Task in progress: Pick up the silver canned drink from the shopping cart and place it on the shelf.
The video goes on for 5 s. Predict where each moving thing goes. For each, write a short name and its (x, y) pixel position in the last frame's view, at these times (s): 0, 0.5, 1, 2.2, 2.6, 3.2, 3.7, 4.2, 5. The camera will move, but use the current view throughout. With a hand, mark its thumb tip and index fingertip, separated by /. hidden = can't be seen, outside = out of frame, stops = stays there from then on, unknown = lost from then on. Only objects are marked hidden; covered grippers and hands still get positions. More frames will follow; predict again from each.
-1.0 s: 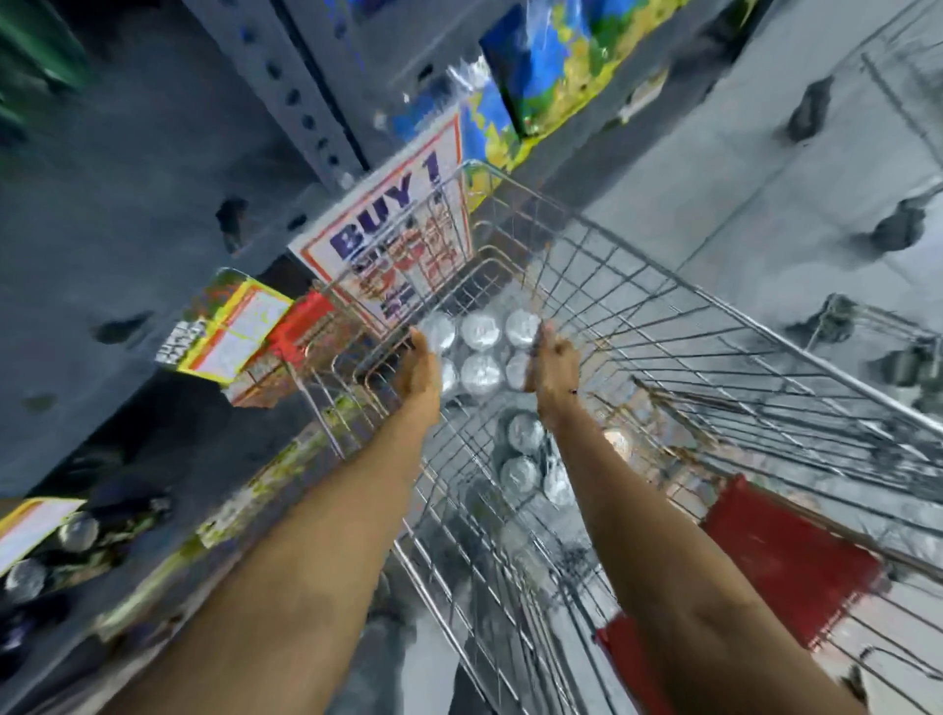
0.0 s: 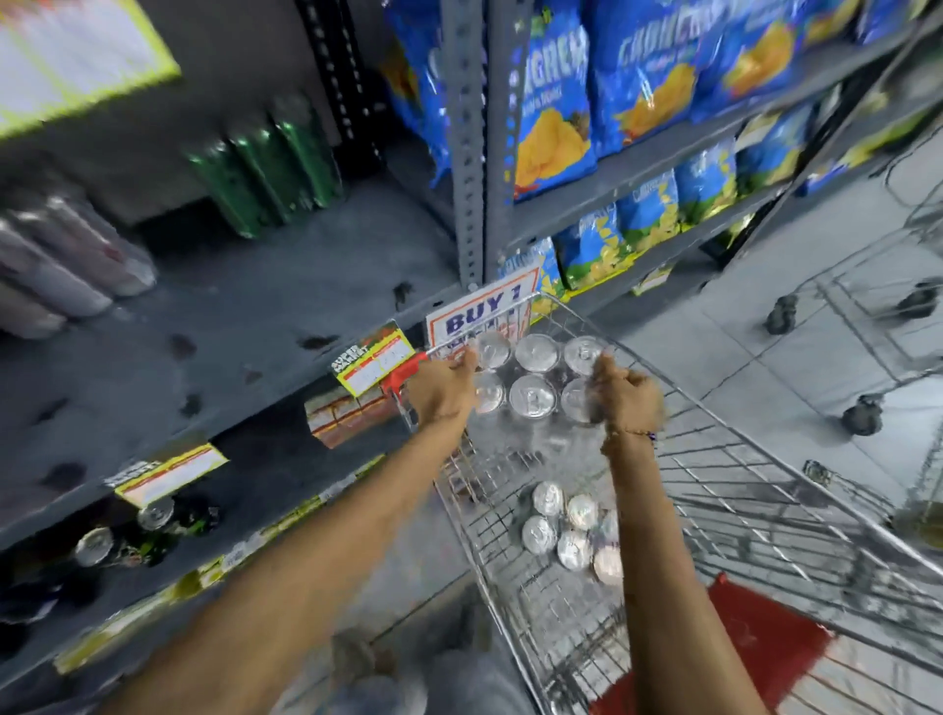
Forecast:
six-pack of silver Diet Coke cans: (535, 386) (298, 330) outside outside stops
six-pack of green cans with silver tops: (576, 534) (576, 534) (576, 534) (576, 534) (576, 534) (580, 531) (592, 514) (546, 398) (227, 278)
left hand: (474, 340)/(463, 382) (134, 278)/(89, 369) outside (295, 394)/(309, 417) (561, 459)/(565, 479) (553, 485)/(551, 515) (574, 461)/(551, 493) (481, 354)/(477, 393) (110, 249)/(135, 314)
right hand: (605, 349)/(598, 389) (337, 214)/(367, 283) outside (394, 390)/(386, 409) (655, 527)/(653, 549) (634, 531)/(615, 553) (641, 510)/(627, 530) (617, 355)/(623, 411) (260, 178)/(309, 220)

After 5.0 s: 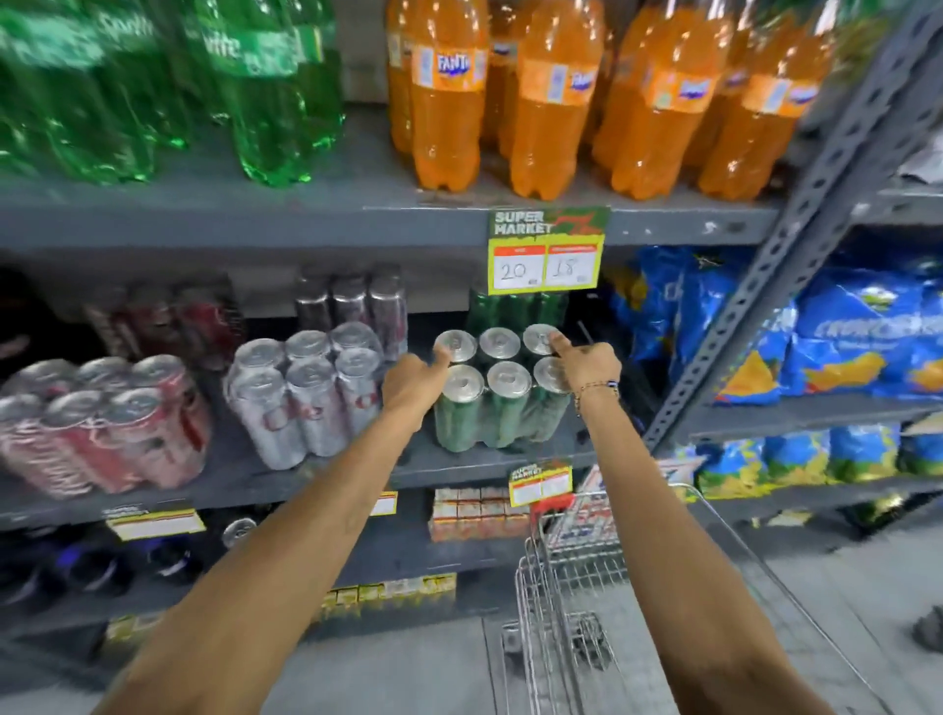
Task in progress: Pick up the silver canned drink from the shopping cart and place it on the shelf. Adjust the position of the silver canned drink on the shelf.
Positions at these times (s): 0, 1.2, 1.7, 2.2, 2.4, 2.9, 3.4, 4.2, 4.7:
six-pack of silver Diet Coke cans: (306, 392) (306, 392) (306, 392) (306, 392) (306, 392) (306, 392) (321, 391) (356, 388) (358, 395)
six-pack of green cans with silver tops: (501, 385) (524, 373) (544, 384) (546, 391) stops
left hand: (446, 341)/(436, 384) (463, 367)/(493, 373) (479, 380)/(508, 384) (480, 385)/(508, 390) (482, 387)/(508, 394) (393, 350)/(411, 339) (227, 389)/(265, 384) (271, 385)/(314, 386) (269, 394)/(312, 394)
right hand: (551, 332)/(562, 366) (579, 362)/(554, 372) unknown

